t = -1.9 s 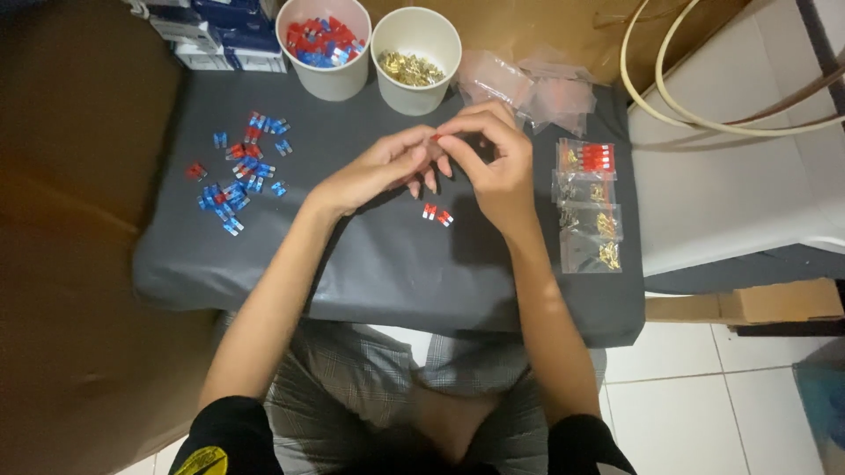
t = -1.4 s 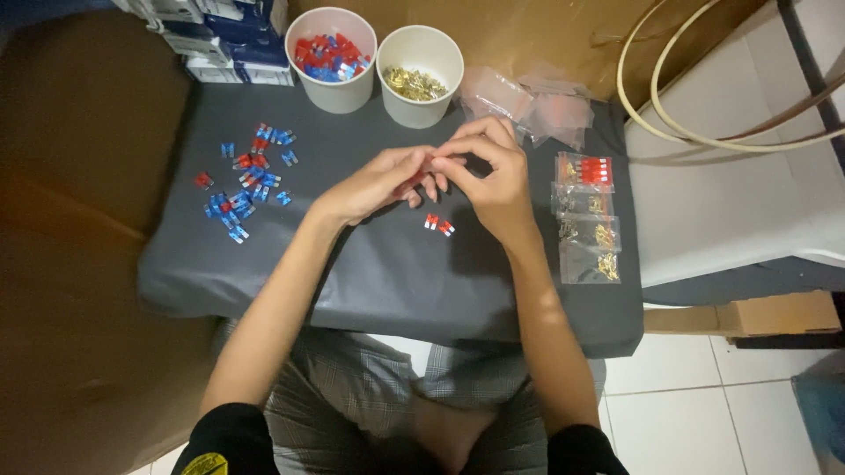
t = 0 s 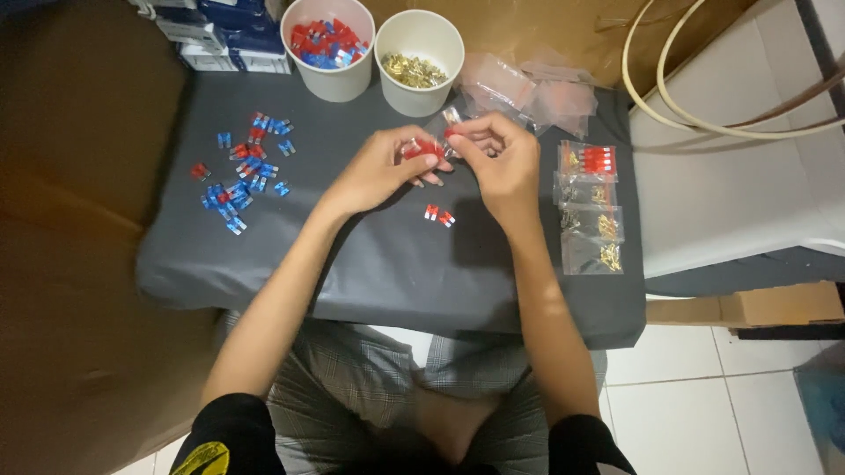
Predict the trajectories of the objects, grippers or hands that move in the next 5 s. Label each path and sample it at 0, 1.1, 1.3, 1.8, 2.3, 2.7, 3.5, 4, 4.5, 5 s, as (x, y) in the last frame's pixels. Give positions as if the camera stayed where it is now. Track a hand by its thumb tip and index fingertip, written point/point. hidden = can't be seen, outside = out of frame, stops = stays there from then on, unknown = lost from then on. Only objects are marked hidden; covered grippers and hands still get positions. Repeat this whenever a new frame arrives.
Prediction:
small clear zip bag of red fuses: (430, 142) (414, 145) (418, 143) (411, 136) (422, 154) (427, 146) (425, 147) (424, 146) (421, 155) (416, 149)
left hand: (438, 162)/(446, 151) (432, 161)/(433, 151) (429, 155)/(429, 147) (425, 149)/(419, 120) (436, 163)/(436, 129) (435, 167)/(434, 146) (436, 162)/(437, 152) (434, 158)/(434, 152) (433, 165)/(434, 157) (436, 155)/(432, 153)
right hand: (452, 135)/(455, 127) (433, 149)/(430, 144) (446, 143)/(441, 139) (445, 141)/(442, 139) (425, 156)/(428, 142) (439, 148)/(441, 146) (438, 150)/(439, 147) (441, 146)/(450, 150) (439, 140)/(442, 150) (427, 151)/(434, 140)

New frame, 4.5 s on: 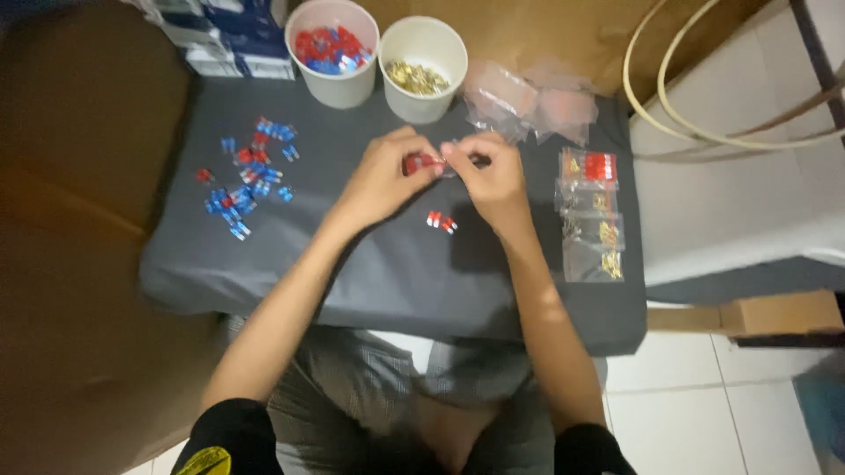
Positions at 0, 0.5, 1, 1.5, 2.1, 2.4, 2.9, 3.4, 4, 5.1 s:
left hand: (436, 172)/(437, 165) (439, 163)/(435, 161) (440, 172)/(441, 159) (438, 159)/(441, 156) (438, 157)/(446, 150) (434, 161)/(441, 154) (430, 160)/(437, 156) (437, 159)/(441, 152) (434, 169)/(438, 156) (442, 168)/(443, 143)
right hand: (443, 149)/(445, 158) (430, 159)/(437, 148) (443, 151)/(446, 151) (444, 147)/(450, 145) (452, 138)/(456, 139) (439, 154)/(447, 154) (444, 156)/(447, 156) (448, 159)/(450, 158) (442, 153)/(444, 147) (449, 151)/(451, 148)

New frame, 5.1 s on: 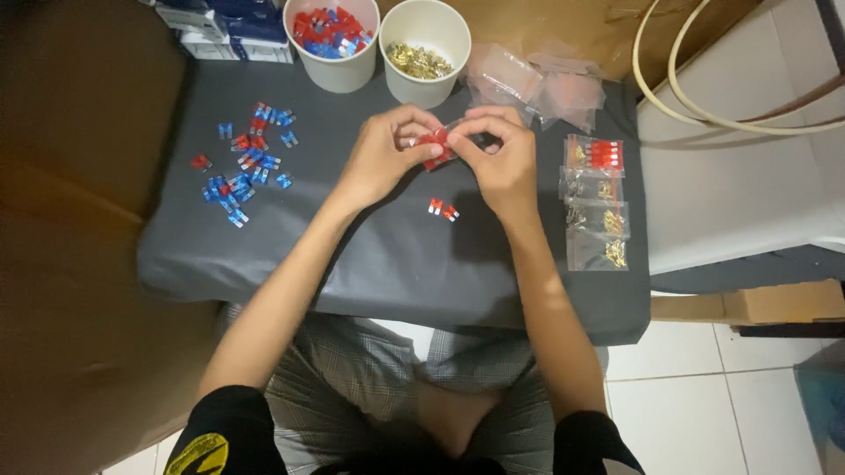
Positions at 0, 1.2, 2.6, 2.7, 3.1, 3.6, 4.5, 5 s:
small clear zip bag of red fuses: (434, 145) (436, 139) (444, 122) (445, 125) (439, 126) (423, 143) (379, 121) (411, 138)
left hand: (444, 154)/(445, 129) (435, 127)/(438, 125) (440, 137)/(441, 103) (436, 124)/(441, 109) (434, 128)/(431, 126) (401, 105)/(455, 111) (339, 78)/(417, 90) (390, 100)/(450, 118)
right hand: (451, 136)/(453, 134) (442, 141)/(475, 112) (447, 137)/(456, 119) (443, 138)/(452, 116) (445, 142)/(455, 117) (433, 158)/(434, 132) (441, 161)/(443, 157) (435, 142)/(437, 130)

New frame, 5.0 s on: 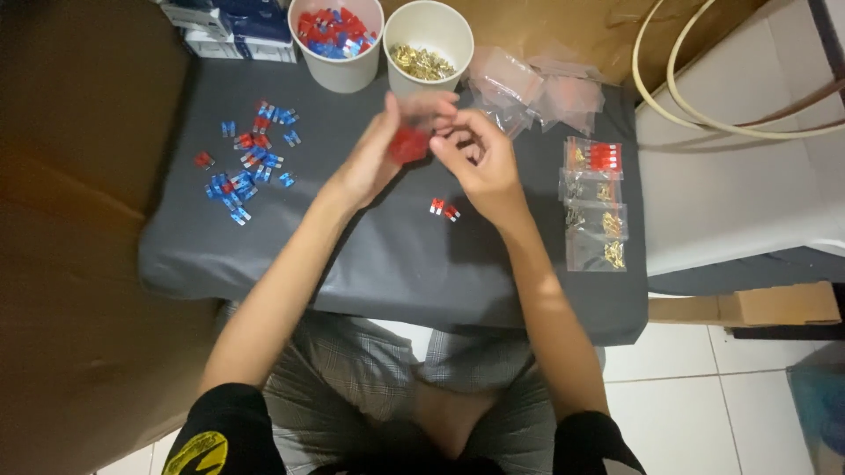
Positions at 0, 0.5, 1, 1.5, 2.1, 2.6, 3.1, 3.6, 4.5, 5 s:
small clear zip bag of red fuses: (413, 135) (423, 149) (420, 147) (406, 123) (413, 131) (408, 128) (385, 116) (404, 136) stops
red blade fuse: (437, 206) (437, 206) (437, 206) (437, 206) (437, 206) (437, 206) (434, 205) (465, 123) (438, 244) (429, 185)
left hand: (393, 97)/(451, 115) (409, 108)/(467, 126) (401, 103)/(464, 120) (379, 93)/(440, 100) (393, 101)/(452, 112) (383, 93)/(443, 112) (346, 72)/(414, 83) (377, 90)/(447, 109) (392, 93)/(451, 127) (376, 84)/(446, 116)
right hand: (436, 140)/(438, 128) (419, 155)/(423, 142) (423, 148)/(421, 123) (438, 136)/(460, 98) (427, 143)/(431, 119) (438, 139)/(446, 123) (433, 207)/(442, 203) (458, 125)/(460, 116) (440, 251)/(430, 240) (430, 199)/(434, 188)

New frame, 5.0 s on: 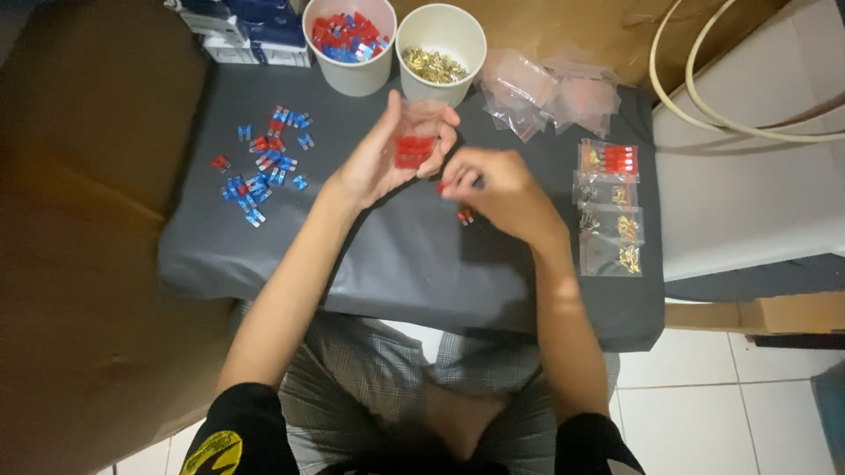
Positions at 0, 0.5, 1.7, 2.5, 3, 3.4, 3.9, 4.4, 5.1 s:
small clear zip bag of red fuses: (415, 141) (426, 162) (419, 173) (461, 141) (466, 144) (467, 144) (460, 149) stops
red blade fuse: (442, 189) (459, 134) hidden hidden hidden hidden hidden hidden hidden
left hand: (390, 89)/(459, 120) (430, 118)/(472, 155) (423, 117)/(482, 138) (459, 148)/(460, 130) (464, 158)/(469, 135) (460, 161)/(468, 136) (459, 161)/(460, 135) (458, 153)/(455, 124) (456, 154)/(460, 136)
right hand: (443, 203)/(446, 192) (466, 133)/(467, 131) (430, 168)/(438, 160) (477, 125)/(473, 122) (467, 128)/(468, 122) (468, 129)/(468, 123) (459, 133)/(461, 128) (463, 134)/(465, 131) (470, 140)/(474, 146)

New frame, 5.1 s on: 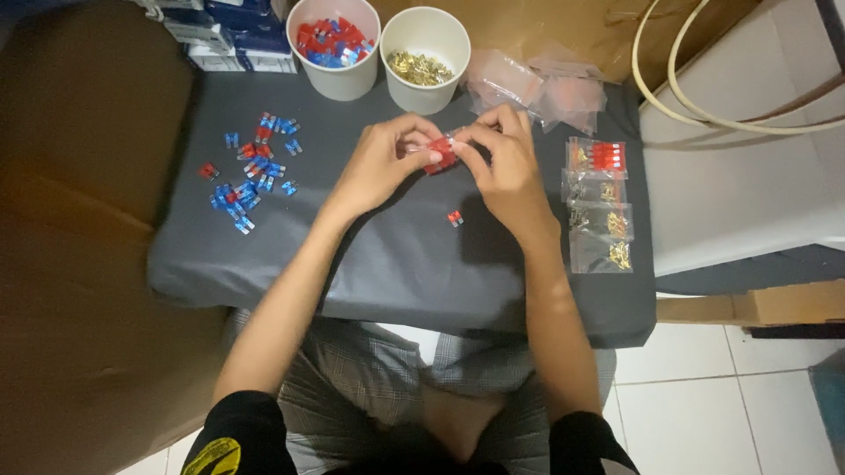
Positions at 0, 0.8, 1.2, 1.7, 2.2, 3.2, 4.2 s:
small clear zip bag of red fuses: (441, 152) (442, 151) (430, 178) (421, 170) (394, 137) (407, 165) (411, 170)
red blade fuse: (456, 218) (456, 218) (456, 218) (456, 218) (455, 220) (461, 129) hidden
left hand: (440, 158)/(444, 139) (441, 144)/(448, 134) (449, 115)/(453, 138) (417, 124)/(462, 151) (349, 90)/(424, 97) (398, 128)/(455, 143) (413, 139)/(450, 161)
right hand: (454, 143)/(458, 149) (450, 134)/(448, 136) (426, 163)/(428, 162) (450, 136)/(448, 127) (458, 235)/(459, 216) (465, 130)/(479, 124) (440, 144)/(433, 132)

